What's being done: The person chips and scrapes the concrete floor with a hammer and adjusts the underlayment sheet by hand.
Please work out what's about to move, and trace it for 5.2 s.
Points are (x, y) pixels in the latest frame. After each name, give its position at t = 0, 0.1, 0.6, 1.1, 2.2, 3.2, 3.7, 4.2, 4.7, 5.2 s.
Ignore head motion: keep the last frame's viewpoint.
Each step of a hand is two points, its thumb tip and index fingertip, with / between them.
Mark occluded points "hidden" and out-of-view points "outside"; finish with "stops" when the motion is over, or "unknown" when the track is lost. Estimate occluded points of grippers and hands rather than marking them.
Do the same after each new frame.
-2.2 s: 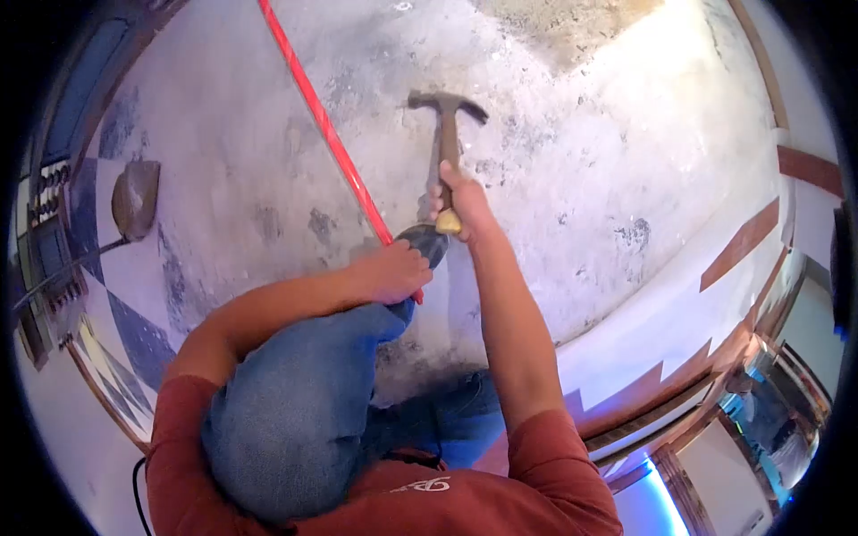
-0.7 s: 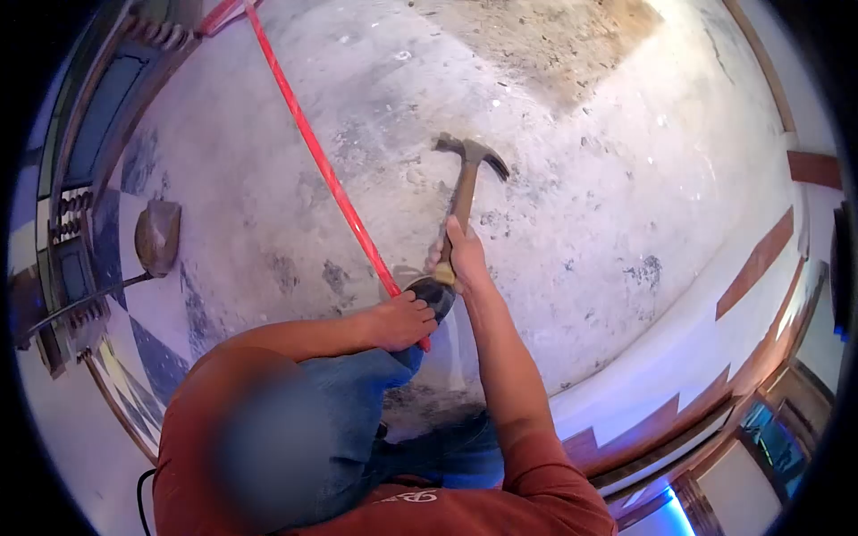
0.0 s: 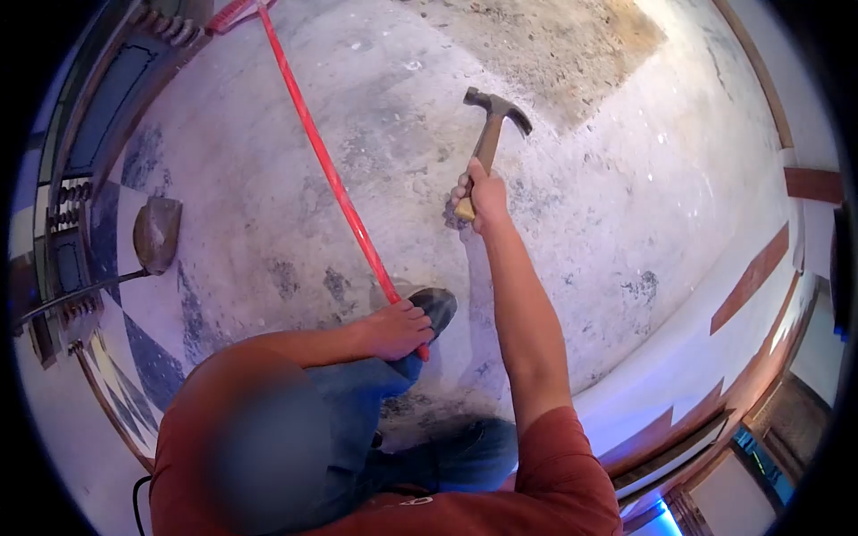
claw hammer with wooden handle: (488, 142) (502, 120) (503, 84) (516, 89) (592, 163) (639, 207) (627, 198) (637, 209) stops
red long-handled broom: (316, 142) (316, 142) (319, 149) (317, 144) (330, 157) stops
right hand: (471, 155)/(467, 167) (474, 135)/(471, 147) (473, 102)/(482, 109) (494, 99)/(495, 107) (581, 169)/(568, 176) (617, 203)/(610, 210) (612, 203)/(605, 210) (623, 207)/(614, 212) stops

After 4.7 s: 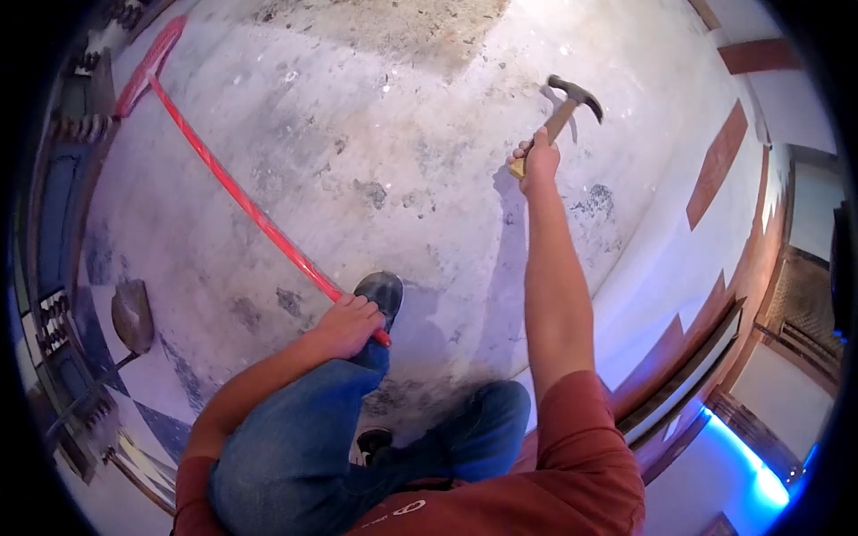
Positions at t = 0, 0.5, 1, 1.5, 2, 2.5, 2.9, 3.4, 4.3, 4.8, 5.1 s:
claw hammer with wooden handle: (555, 123) (553, 129) (548, 117) (476, 145) (421, 132) (477, 123) (453, 174) (457, 174) (392, 272) (454, 265) (472, 251)
red long-handled broom: (233, 189) (233, 187) (229, 184) (233, 187) (237, 193) (240, 200) (248, 209) (248, 208) (248, 205) (255, 212) (255, 213)
right hand: (536, 127)/(529, 138) (541, 128)/(533, 137) (530, 125)/(523, 136) (467, 161)/(464, 176) (412, 153)/(417, 165) (449, 138)/(448, 151) (447, 192)/(437, 206) (430, 195)/(432, 205) (389, 294)/(390, 301) (453, 261)/(450, 263) (458, 250)/(463, 253)

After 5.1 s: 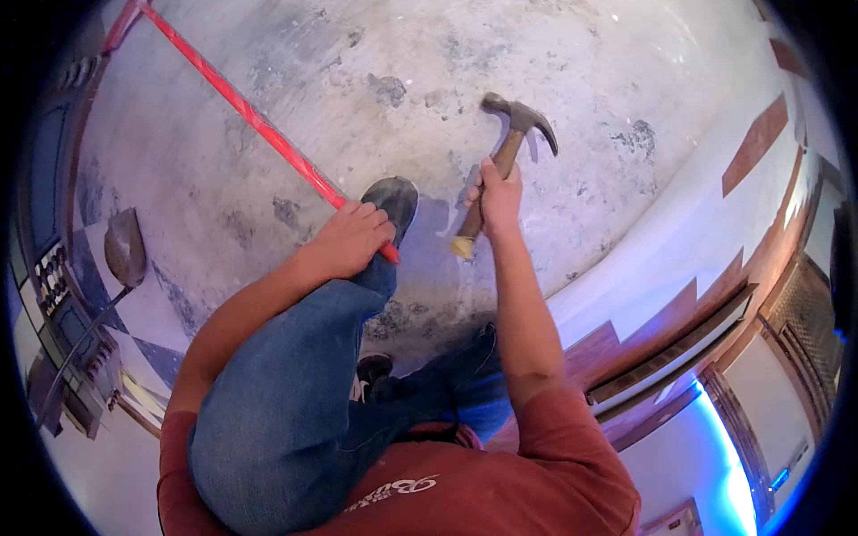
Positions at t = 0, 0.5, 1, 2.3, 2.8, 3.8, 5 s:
claw hammer with wooden handle: (503, 162) (520, 131) (502, 122) (510, 112) (546, 120) (462, 225) (520, 135)
red long-handled broom: (247, 111) (250, 116) (249, 116) (244, 109) (244, 109) (252, 111) (271, 121)
right hand: (487, 159)/(492, 163) (499, 121)/(500, 130) (496, 119)/(497, 127) (500, 104)/(500, 115) (529, 104)/(526, 110) (449, 250)/(437, 253) (501, 154)/(484, 166)

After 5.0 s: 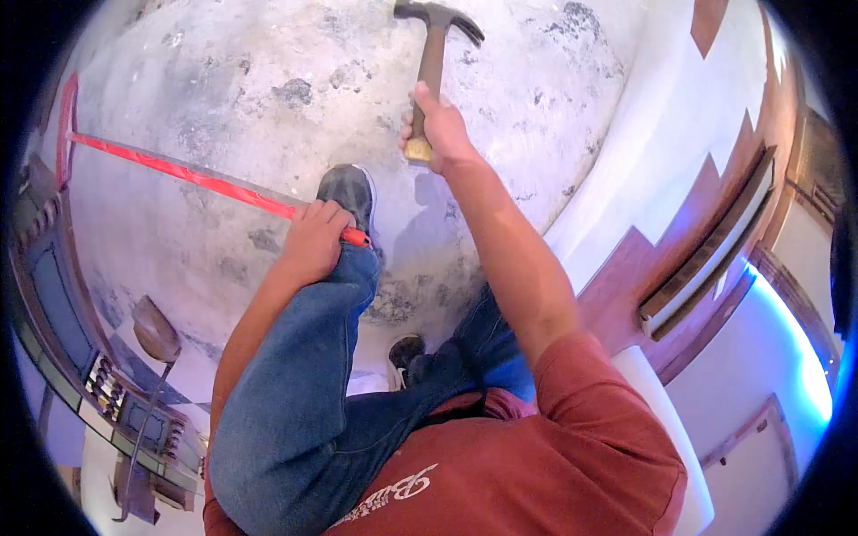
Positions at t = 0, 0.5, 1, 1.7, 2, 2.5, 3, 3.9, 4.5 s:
claw hammer with wooden handle: (429, 70) (440, 227) (481, 178) (479, 219) (477, 217) (446, 226) (426, 214) (436, 202) (433, 192)
left hand: (337, 235)/(347, 225) (339, 237)/(350, 223) (343, 242)/(349, 224) (343, 242)/(348, 226) (344, 241)/(348, 225) (346, 239)/(349, 226) (351, 234)/(353, 221) stops
right hand: (416, 97)/(410, 117) (427, 222)/(429, 231) (458, 180)/(466, 185) (456, 223)/(463, 224) (456, 221)/(463, 224) (428, 228)/(437, 229) (411, 216)/(421, 220) (410, 206)/(422, 203) (416, 192)/(426, 196)

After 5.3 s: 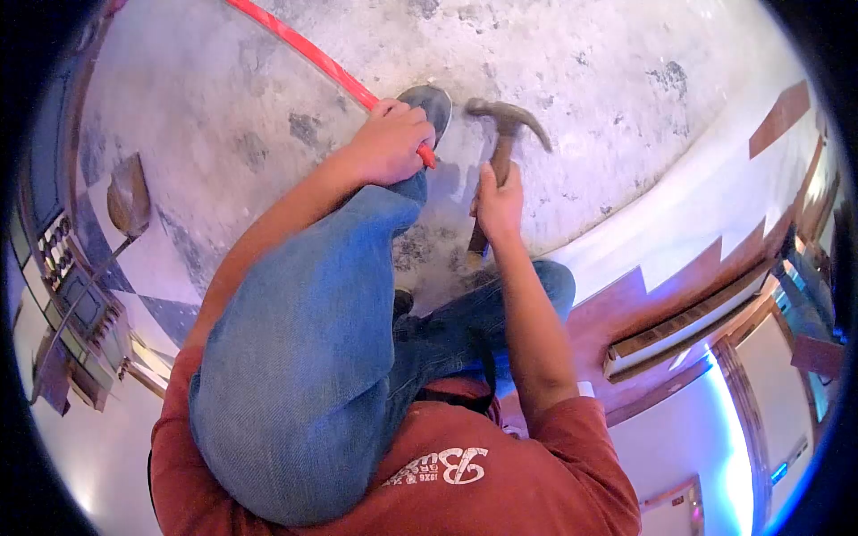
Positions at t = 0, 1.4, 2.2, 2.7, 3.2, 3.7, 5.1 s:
claw hammer with wooden handle: (499, 163) (544, 198) (533, 195) (527, 205) (545, 196) (553, 198) (552, 218)
red long-handled broom: (272, 24) (296, 29) (296, 28) (304, 32) stops
right hand: (480, 166)/(488, 169) (526, 189)/(524, 196) (521, 184)/(523, 193) (522, 195)/(523, 203) (536, 186)/(536, 195) (562, 191)/(559, 197) (541, 203)/(539, 212)

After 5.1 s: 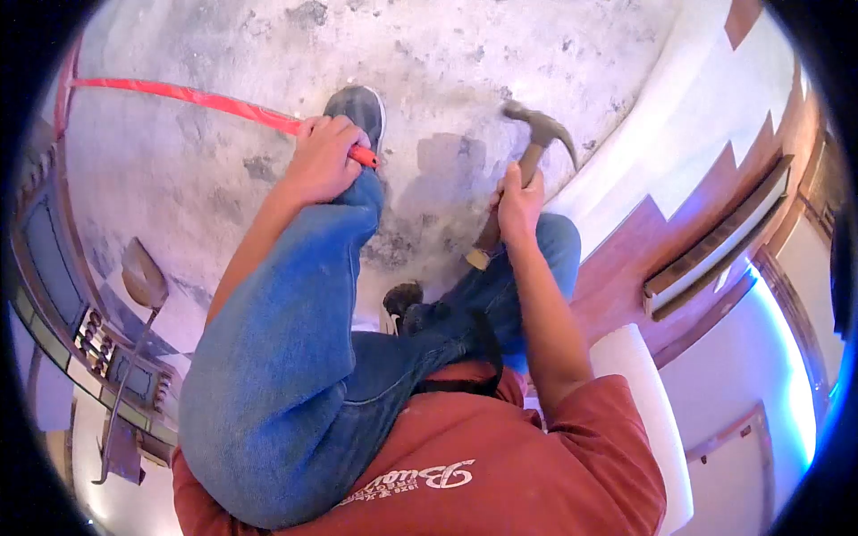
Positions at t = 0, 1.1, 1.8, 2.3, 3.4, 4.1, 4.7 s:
claw hammer with wooden handle: (521, 174) (506, 227) (534, 254) (558, 213) (572, 204) (584, 195) (578, 186)
red long-handled broom: (202, 98) (193, 105) (216, 118) (241, 112) (233, 109) (220, 101) (206, 87)
right hand: (504, 163)/(506, 173) (498, 207)/(499, 214) (533, 239)/(530, 244) (559, 204)/(555, 207) (575, 189)/(569, 196) (586, 184)/(580, 186) (583, 168)/(577, 167)

